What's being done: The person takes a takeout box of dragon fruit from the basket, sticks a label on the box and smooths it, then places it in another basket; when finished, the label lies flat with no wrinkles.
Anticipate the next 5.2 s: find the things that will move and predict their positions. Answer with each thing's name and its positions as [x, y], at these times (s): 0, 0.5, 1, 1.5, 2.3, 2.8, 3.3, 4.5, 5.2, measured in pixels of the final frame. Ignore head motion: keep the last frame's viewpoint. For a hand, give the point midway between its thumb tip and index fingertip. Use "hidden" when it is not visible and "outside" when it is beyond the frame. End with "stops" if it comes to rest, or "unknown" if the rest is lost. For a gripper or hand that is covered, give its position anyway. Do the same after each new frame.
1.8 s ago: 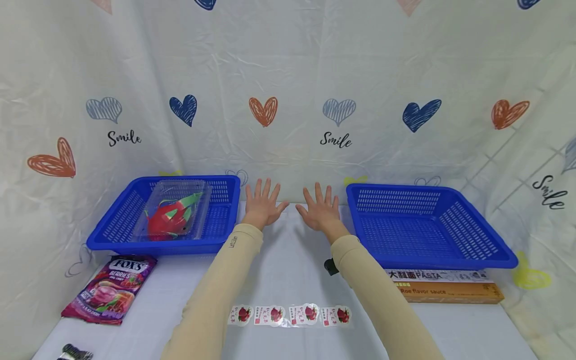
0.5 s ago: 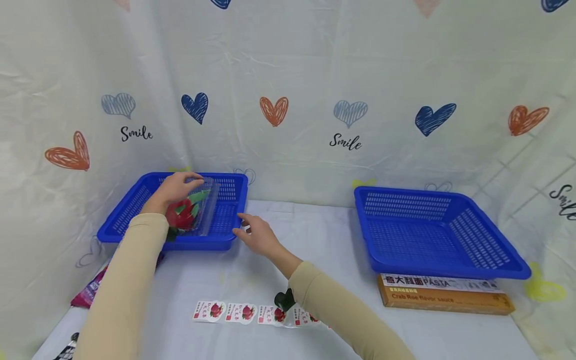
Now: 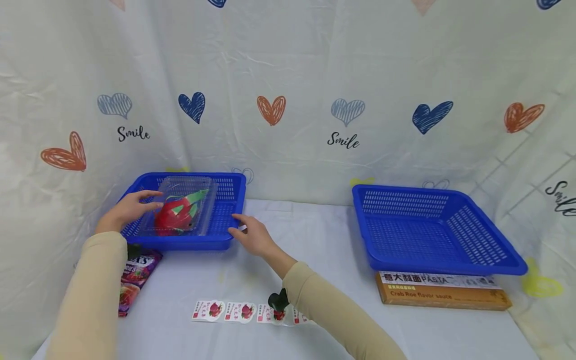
clear plastic takeout box with dragon fruit: [180, 210] [181, 209] [187, 209] [200, 209] [202, 209] [201, 209] stops
left hand: [169, 199] [168, 209] [177, 207] [189, 206] [189, 208] [190, 208] [190, 204] [189, 201] [184, 196]

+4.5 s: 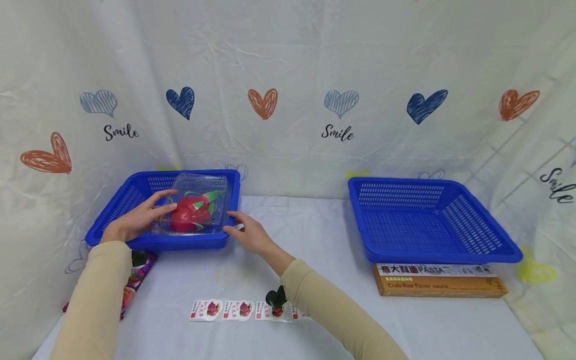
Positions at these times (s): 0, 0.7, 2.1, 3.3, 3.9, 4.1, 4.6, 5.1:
clear plastic takeout box with dragon fruit: [194, 208] [192, 204] [222, 190] [258, 192] [278, 201] [282, 208] [292, 225] [293, 234]
left hand: [182, 200] [177, 196] [206, 174] [241, 179] [264, 191] [270, 199] [281, 221] [282, 232]
right hand: [233, 220] [233, 220] [262, 179] [295, 183] [318, 192] [322, 197] [326, 214] [324, 224]

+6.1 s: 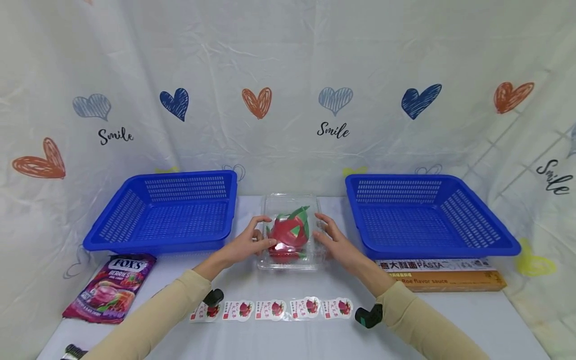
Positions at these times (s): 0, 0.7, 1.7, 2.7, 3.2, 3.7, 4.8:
left hand: [280, 231] [280, 225] [262, 227] [328, 301] [335, 309] stops
right hand: [324, 223] [323, 220] [333, 226] [357, 285] [357, 294] [352, 300] [350, 303]

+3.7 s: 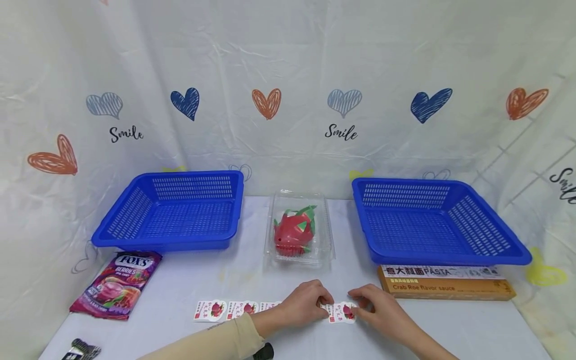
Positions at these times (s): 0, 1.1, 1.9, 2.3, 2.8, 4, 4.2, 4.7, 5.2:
white dragon fruit label sticker: [343, 313] [342, 312] [342, 313] [342, 313] [342, 314] [344, 315] [344, 315] [348, 311] [353, 301]
right hand: [358, 304] [355, 307] [356, 311] [356, 308] [356, 310] [357, 308] [358, 308] [358, 302] [358, 287]

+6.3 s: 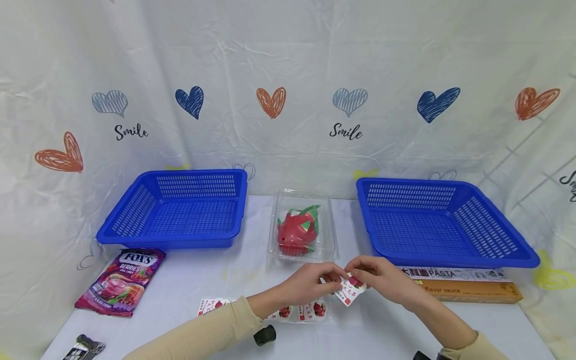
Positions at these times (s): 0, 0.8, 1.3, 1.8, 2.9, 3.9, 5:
white dragon fruit label sticker: [350, 288] [333, 247] [328, 242] [326, 237] [314, 216] [307, 213] [306, 217]
left hand: [353, 285] [339, 249] [335, 244] [335, 240] [320, 216] [313, 212] [311, 215]
right hand: [357, 272] [353, 246] [343, 243] [341, 237] [327, 216] [320, 212] [318, 216]

